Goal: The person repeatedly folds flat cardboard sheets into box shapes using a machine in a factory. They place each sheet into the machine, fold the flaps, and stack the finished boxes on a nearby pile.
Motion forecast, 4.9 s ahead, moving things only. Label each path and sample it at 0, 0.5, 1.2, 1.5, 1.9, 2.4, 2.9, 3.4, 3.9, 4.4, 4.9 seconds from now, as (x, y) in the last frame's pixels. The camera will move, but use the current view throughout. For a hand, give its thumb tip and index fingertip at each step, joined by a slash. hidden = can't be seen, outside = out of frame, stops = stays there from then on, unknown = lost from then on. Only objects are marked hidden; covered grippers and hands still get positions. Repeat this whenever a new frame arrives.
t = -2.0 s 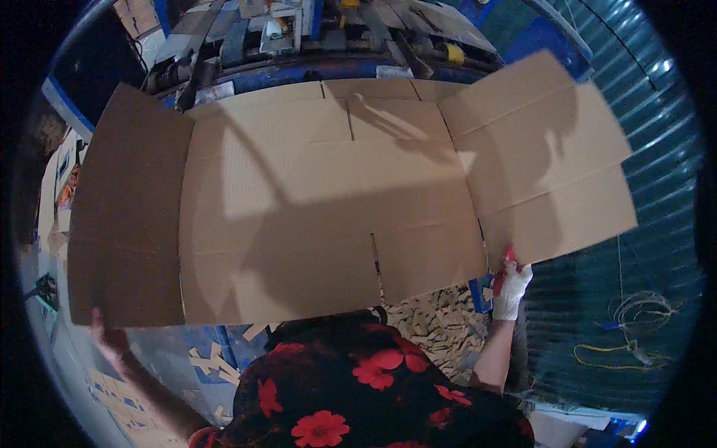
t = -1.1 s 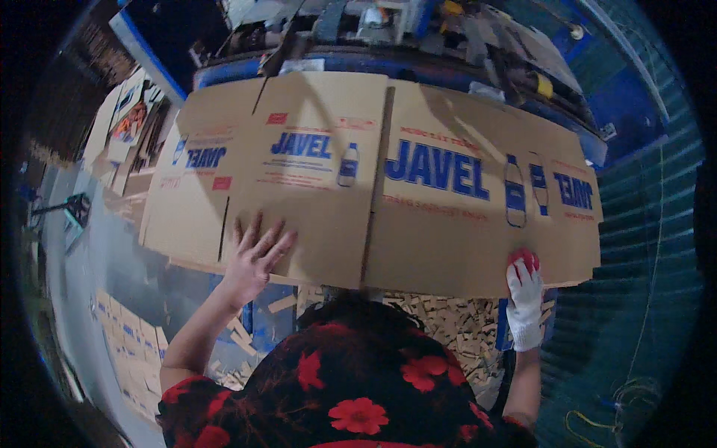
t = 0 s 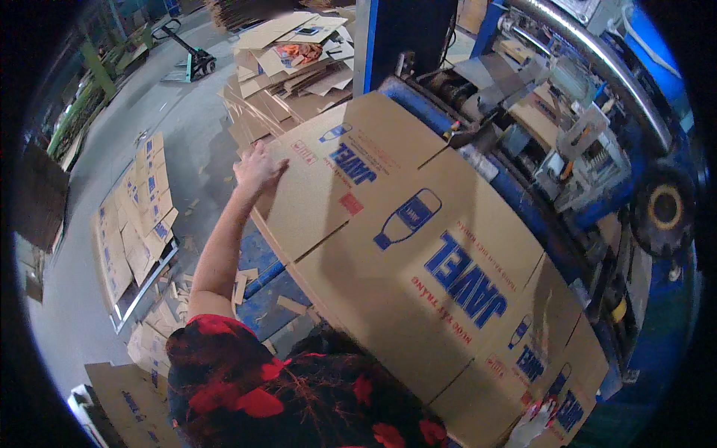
JAVEL cardboard box blank: (431, 263) (427, 280) (516, 180) (450, 215) (414, 304) (463, 339) (476, 351) (451, 323) (460, 329) (462, 320) (453, 316)
left hand: (290, 162)/(271, 140) (260, 186)/(263, 155) (260, 17)/outside outside (266, 170)/(252, 139) (239, 187)/(247, 183) (244, 193)/(250, 178) (318, 289)/(351, 280) (304, 289)/(344, 287) (369, 215)/(369, 186) (381, 229)/(375, 194)
right hand: (544, 399)/(557, 391) outside/(488, 439) unknown

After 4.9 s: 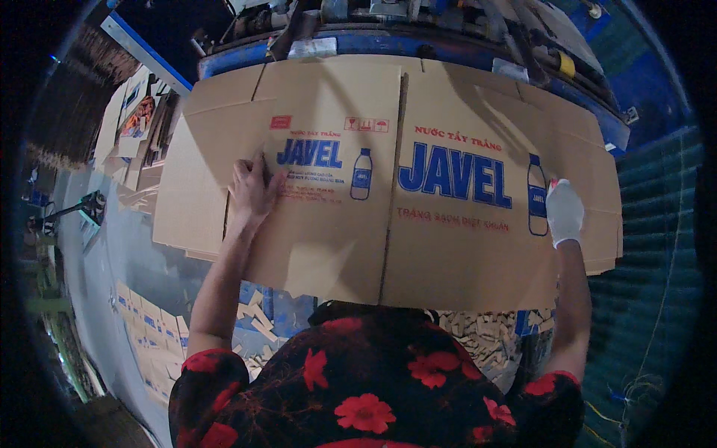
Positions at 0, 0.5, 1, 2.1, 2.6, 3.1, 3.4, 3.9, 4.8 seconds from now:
JAVEL cardboard box blank: (398, 185) (401, 181) (414, 102) hidden hidden hidden hidden hidden hidden
JAVEL cardboard box blank: (202, 168) (202, 168) (202, 168) (510, 165) (500, 164) (405, 155) (350, 175) (332, 183) (387, 173)
left hand: (283, 173)/(257, 153) (288, 277)/(293, 236) (292, 181)/(309, 148) (304, 138)/(293, 109) (428, 147)/(424, 117) (162, 214)/(145, 216) (159, 216)/(155, 218) (209, 272)/(194, 248) (236, 256)/(223, 228)
right hand: (553, 184)/(559, 190) (484, 309)/(489, 272) (490, 213)/(491, 179) (609, 231)/(608, 232) (618, 257)/(618, 268) (611, 216)/(604, 216) (538, 135)/(536, 124) (580, 223)/(578, 207) (536, 285)/(559, 263)

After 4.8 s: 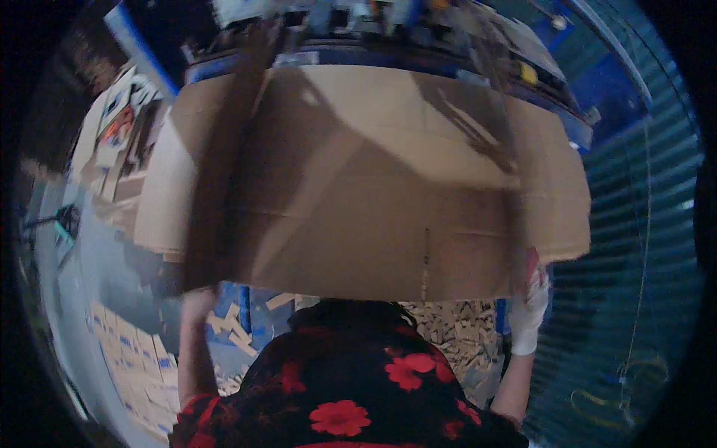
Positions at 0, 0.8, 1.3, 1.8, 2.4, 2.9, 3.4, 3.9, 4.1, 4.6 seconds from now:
JAVEL cardboard box blank: (370, 185) (355, 174) (387, 165) (367, 158) (377, 136) (384, 132) (403, 240) hidden hidden hidden
JAVEL cardboard box blank: (168, 185) (168, 185) (168, 185) (168, 185) (168, 185) (168, 185) (168, 185) outside outside outside
left hand: (222, 265)/(209, 237) (268, 213)/(267, 179) (239, 170)/(224, 149) (255, 163)/(238, 139) (295, 241)/(292, 195) (300, 221)/(297, 181) (230, 285)/(226, 262) (170, 413)/(161, 407) (160, 417)/(150, 414) outside/(167, 447)
right hand: (512, 285)/(532, 263) (514, 253)/(508, 221) (522, 164)/(518, 170) (511, 155)/(516, 156) (471, 253)/(477, 219) (476, 237)/(481, 213) (460, 319)/(480, 304) outside outside outside

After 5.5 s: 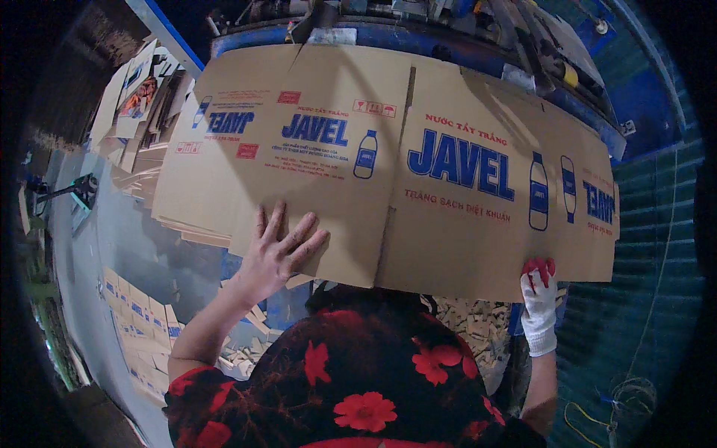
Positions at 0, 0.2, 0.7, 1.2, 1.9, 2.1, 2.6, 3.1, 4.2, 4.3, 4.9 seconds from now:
JAVEL cardboard box blank: (398, 174) (398, 171) (410, 162) (404, 159) (413, 140) (426, 135) (430, 95) (431, 74) outside outside hidden
JAVEL cardboard box blank: (213, 140) (213, 140) (213, 140) (213, 140) (213, 140) (213, 140) (213, 140) (213, 140) (213, 140) (377, 107) (378, 116)
left hand: (294, 258)/(323, 231) (292, 257)/(322, 231) (275, 139)/(253, 118) (282, 134)/(260, 113) (299, 246)/(309, 193) (293, 223)/(322, 192) (273, 154)/(303, 124) (269, 159)/(300, 124) (262, 101)/(251, 94) (232, 115)/(216, 112) (152, 152)/(156, 144)
right hand: (529, 283)/(525, 274) (526, 283)/(521, 271) (547, 175)/(555, 170) (540, 174)/(548, 169) (490, 276)/(499, 241) (493, 268)/(504, 232) (504, 239)/(502, 208) (517, 215)/(516, 186) (536, 112)/(539, 92) (540, 131)/(543, 109) (540, 218)/(539, 189)

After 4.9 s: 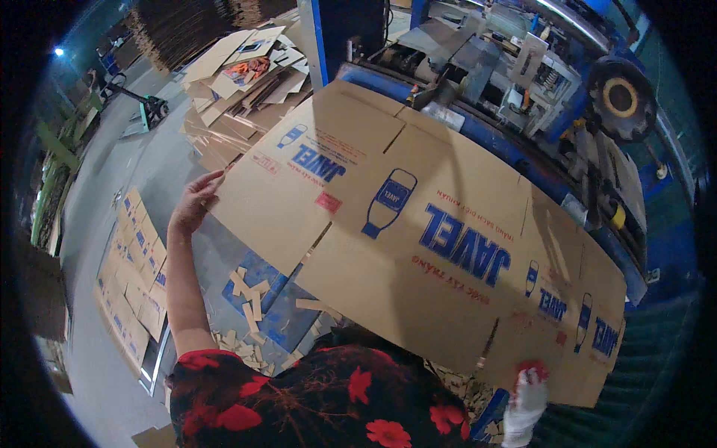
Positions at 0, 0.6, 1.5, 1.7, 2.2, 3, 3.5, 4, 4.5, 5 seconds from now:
JAVEL cardboard box blank: (431, 230) (479, 133) (464, 259) (473, 255) (453, 231) (463, 232) (466, 227) (471, 230) (483, 200) (488, 196)
left hand: (213, 189)/(220, 172) outside (221, 184)/(222, 182) (222, 167)/(222, 163) (320, 230)/(329, 198) (361, 241)/(395, 222) (364, 230)/(396, 201) (361, 228)/(402, 216) (412, 189)/(403, 147) (424, 194)/(410, 153)

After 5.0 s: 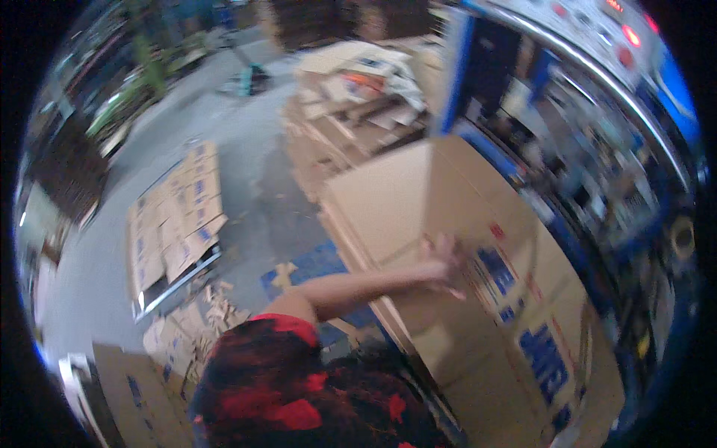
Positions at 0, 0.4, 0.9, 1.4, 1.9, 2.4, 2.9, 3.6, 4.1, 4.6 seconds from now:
JAVEL cardboard box blank: (510, 336) (516, 331) (526, 327) (550, 326) (571, 287) (583, 186) hidden hidden hidden hidden
JAVEL cardboard box blank: (403, 207) (403, 207) (403, 207) (403, 207) (403, 207) (403, 207) (486, 304) (512, 348) (510, 344) (510, 352)
left hand: (455, 303)/(462, 256) (468, 298)/(474, 247) (454, 283)/(469, 256) (427, 294)/(460, 283) (470, 269)/(497, 260) (469, 226)/(481, 201) (364, 196)/(340, 172) (313, 155)/(316, 142) (339, 211)/(343, 192) (399, 345)/(438, 346)
right hand: (571, 416)/(579, 412) (572, 408)/(574, 413) (508, 422)/(533, 409) (490, 435)/(517, 412) (534, 394)/(553, 373) (601, 363)/(613, 357) (551, 422)/(564, 419) outside outside outside

